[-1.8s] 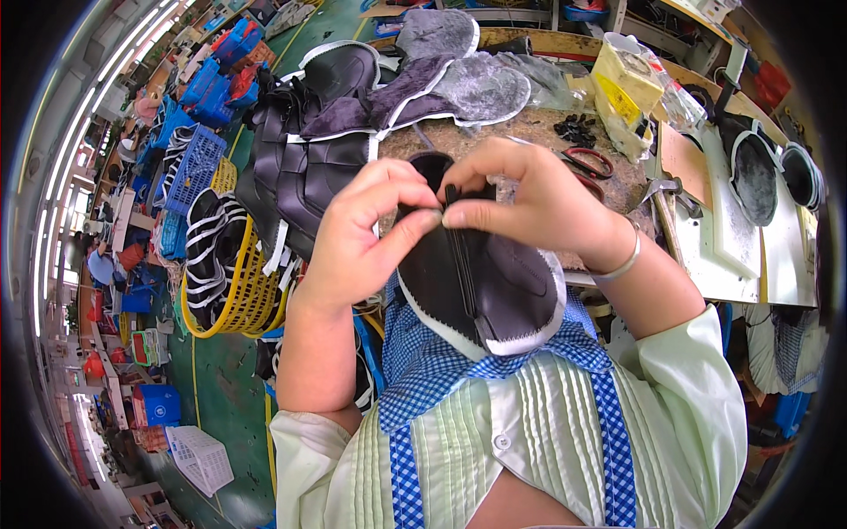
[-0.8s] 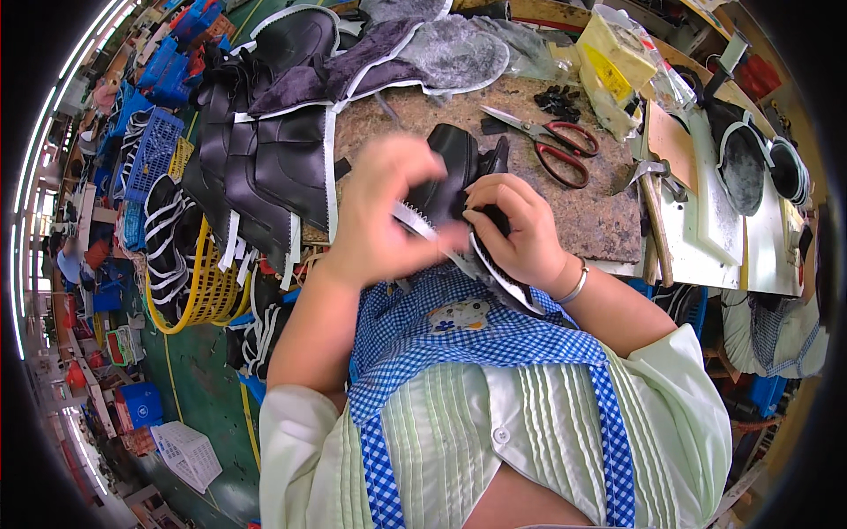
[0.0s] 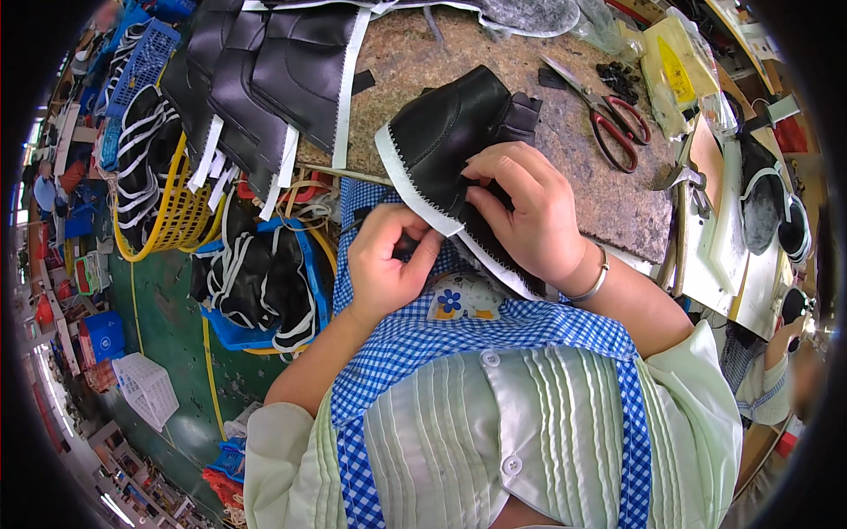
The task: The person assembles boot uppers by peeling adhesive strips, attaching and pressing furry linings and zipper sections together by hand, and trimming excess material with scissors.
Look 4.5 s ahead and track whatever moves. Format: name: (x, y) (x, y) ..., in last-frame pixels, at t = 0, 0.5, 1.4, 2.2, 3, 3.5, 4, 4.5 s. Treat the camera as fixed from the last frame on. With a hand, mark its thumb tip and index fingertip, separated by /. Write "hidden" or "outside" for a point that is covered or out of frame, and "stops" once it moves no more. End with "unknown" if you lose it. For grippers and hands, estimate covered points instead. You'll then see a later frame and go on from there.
black fur-lined boot upper: (457, 165) (450, 165) (444, 164) (444, 173) (442, 166) (452, 159) (466, 157) (479, 173)
left hand: (436, 226)/(421, 219) (433, 228)/(427, 208) (428, 224)/(429, 206) (426, 222)/(432, 209) (425, 226)/(427, 211) (439, 217)/(442, 211) (462, 227)/(465, 212) (483, 249)/(480, 242)
right hand: (479, 193)/(478, 173) (476, 196)/(481, 176) (467, 214)/(465, 199) (472, 202)/(467, 191) (479, 204)/(471, 189) (487, 200)/(492, 188) (508, 182)/(508, 166) (518, 114)/(524, 103)

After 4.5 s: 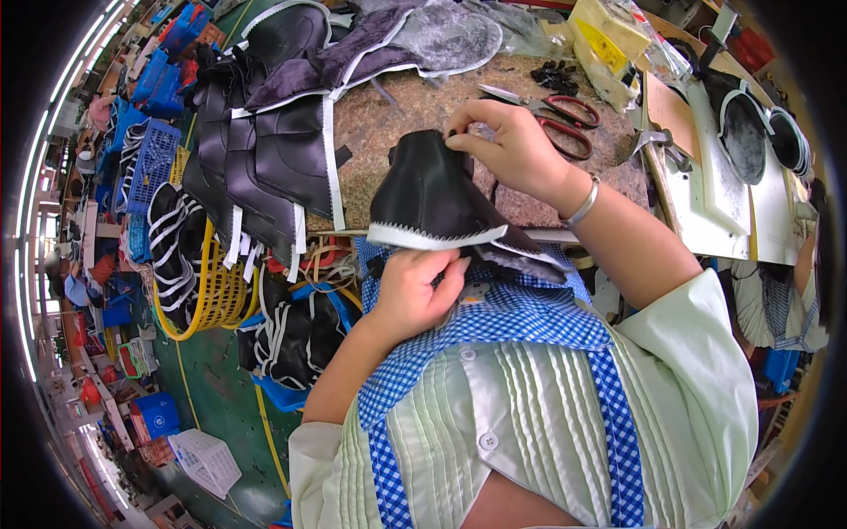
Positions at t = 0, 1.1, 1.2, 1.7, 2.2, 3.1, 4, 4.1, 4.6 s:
black fur-lined boot upper: (443, 205) (432, 208) (434, 213) (467, 232) (470, 223) (459, 277) (391, 220) (360, 144) (455, 241)
left hand: (463, 266)/(459, 261) (466, 258)/(466, 251) (468, 269)/(471, 253) (488, 301)/(498, 262) (494, 297)/(494, 248) (414, 264)/(400, 216) (281, 216)/(272, 211) (296, 237)/(279, 237) (435, 139)/(427, 120)
right hand: (463, 146)/(466, 136) (458, 161)/(473, 158) (469, 165)/(488, 177) (516, 172)/(530, 198) (514, 132)/(527, 138) (459, 231)/(458, 203) (501, 122)/(515, 46) (502, 97)/(504, 51) (467, 209)/(480, 186)

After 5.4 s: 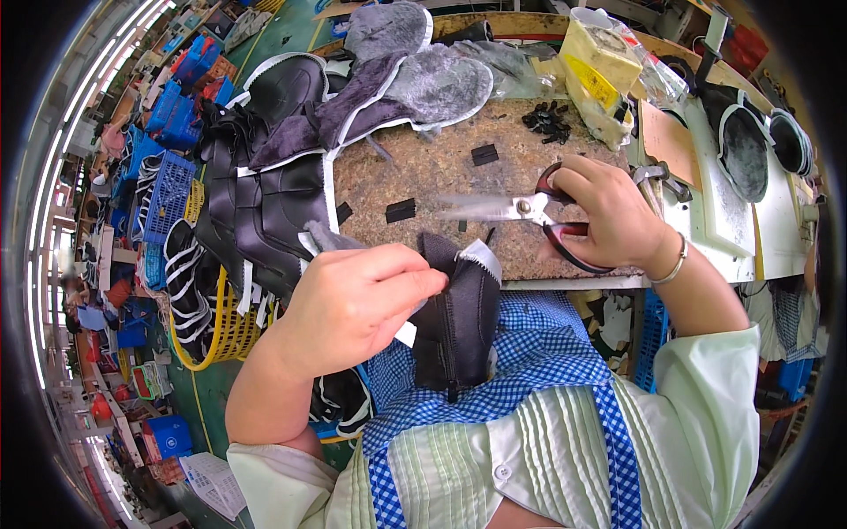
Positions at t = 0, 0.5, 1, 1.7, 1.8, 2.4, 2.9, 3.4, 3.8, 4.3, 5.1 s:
black fur-lined boot upper: (453, 317) (428, 334) (416, 345) (415, 327) (415, 331) (439, 305) (683, 157) (749, 160) stops
black fur-lined boot upper: (360, 90) (360, 90) (360, 90) (360, 90) (360, 90) (360, 90) (360, 90) (360, 90) (364, 82) (414, 70) (460, 260)
red-handled scissors: (532, 209) (543, 249) (536, 257) (545, 221) (543, 232) (533, 205) (527, 188) (521, 171) stops
left hand: (419, 296)/(436, 282) (405, 274)/(423, 256) (419, 268)/(443, 255) (396, 255)/(408, 242) (398, 257)/(412, 241) (340, 237)/(336, 216) (221, 273)/(213, 258) (333, 260)/(329, 257) (379, 102)/(354, 82) (317, 184)/(320, 165) (316, 280)/(319, 277)
right hand: (558, 236)/(564, 191) (576, 285)/(566, 226) (567, 288)/(559, 238) (571, 241)/(564, 202) (574, 248)/(566, 206) (539, 224)/(543, 194) (606, 251)/(638, 210) (745, 125)/(743, 127) (738, 152)/(743, 168) (589, 145)/(585, 138) (543, 108)/(539, 102)

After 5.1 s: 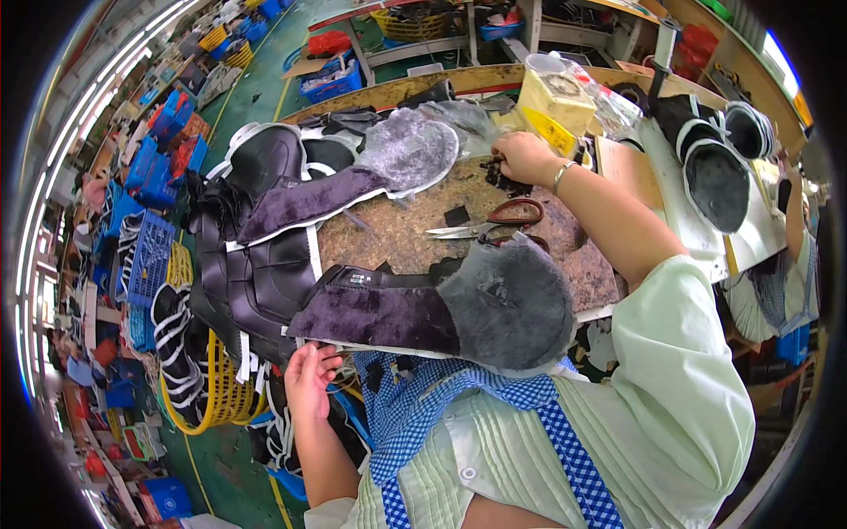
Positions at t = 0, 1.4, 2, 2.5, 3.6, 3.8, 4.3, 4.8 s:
black fur-lined boot upper: (443, 315) (460, 288) (449, 300) (437, 302) (463, 287) (458, 300) (433, 294) (414, 294)
small black zipper slider: hidden hidden hidden hidden hidden hidden (409, 304) (413, 321)
left hand: (310, 346)/(312, 343) (421, 331)/(428, 315) (394, 325)/(381, 321) (417, 323)/(418, 318) (427, 337)/(426, 321) (434, 339)/(438, 336) (405, 305)/(416, 298) (408, 325)/(416, 316)
right hand: (506, 161)/(502, 155) (455, 310)/(448, 304) (447, 342)/(443, 337) (434, 302)/(431, 288) (440, 335)/(430, 316) (516, 309)/(539, 265) (494, 326)/(476, 288) (468, 338)/(446, 301)

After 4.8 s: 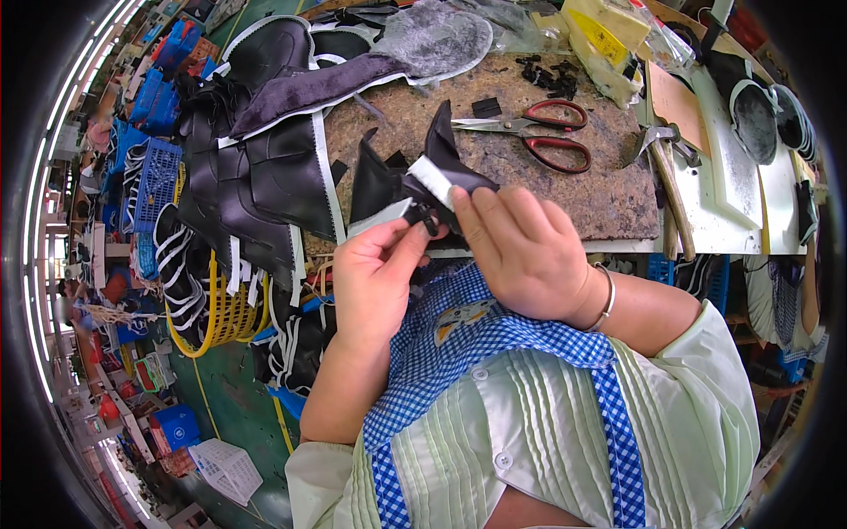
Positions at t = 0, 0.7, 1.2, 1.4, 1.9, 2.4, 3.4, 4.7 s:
black fur-lined boot upper: (430, 185) (414, 180) (399, 184) (425, 195) (442, 179) (449, 181) (437, 193) (458, 297)
small black zipper slider: (427, 220) (422, 225) (398, 220) (394, 213) (404, 222) (428, 229) hidden (427, 237)
left hand: (421, 223)/(431, 214) (421, 225)/(424, 223) (402, 222)/(399, 222) (395, 221)/(394, 219) (405, 226)/(413, 221) (423, 230)/(436, 224) (450, 249)/(441, 254) (427, 291)/(407, 252)
right hand: (492, 245)/(471, 194) (475, 257)/(447, 210) (466, 276)/(438, 245) (433, 290)/(424, 271) (432, 201)/(432, 206) (438, 211)/(432, 201) (484, 260)/(476, 244) (464, 257)/(457, 237)

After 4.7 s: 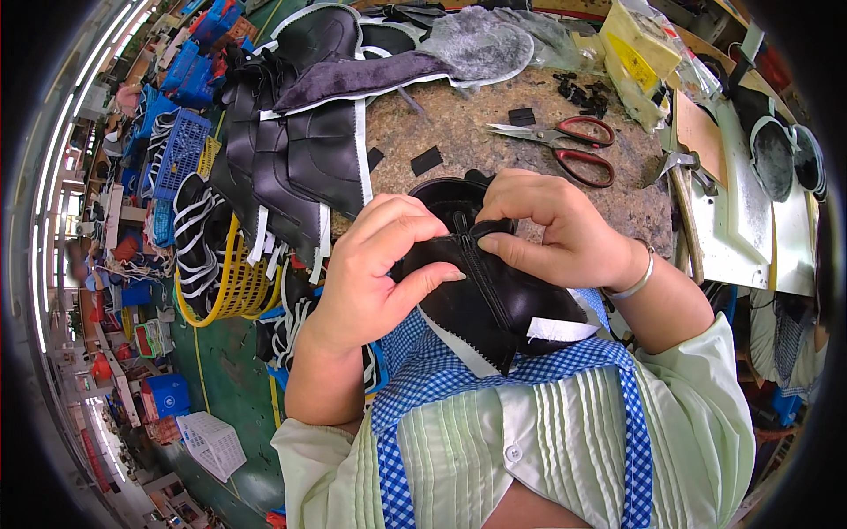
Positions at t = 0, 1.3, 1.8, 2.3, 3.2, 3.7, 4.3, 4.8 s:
black fur-lined boot upper: (483, 284) (488, 293) (478, 299) (439, 226) (470, 255) (453, 264) stops
red-handled scissors: (557, 142) (557, 142) (557, 142) (557, 142) (554, 143) (566, 230) (557, 238) (546, 240)
small black zipper slider: (461, 225) (458, 249) (438, 256) hidden hidden hidden hidden hidden
left hand: (454, 276)/(440, 235) (448, 270)/(446, 235) (416, 263)/(414, 248) (448, 341)/(448, 308) (438, 250)/(441, 190) (449, 252)/(441, 215) (447, 237)/(460, 223) (452, 225)/(463, 212)
right hand: (492, 248)/(488, 228) (482, 238)/(476, 220) (465, 233)/(462, 209) (484, 187)/(478, 166) (584, 158)/(576, 136) (590, 251)/(595, 194) (579, 283)/(582, 220) (565, 280)/(573, 228)

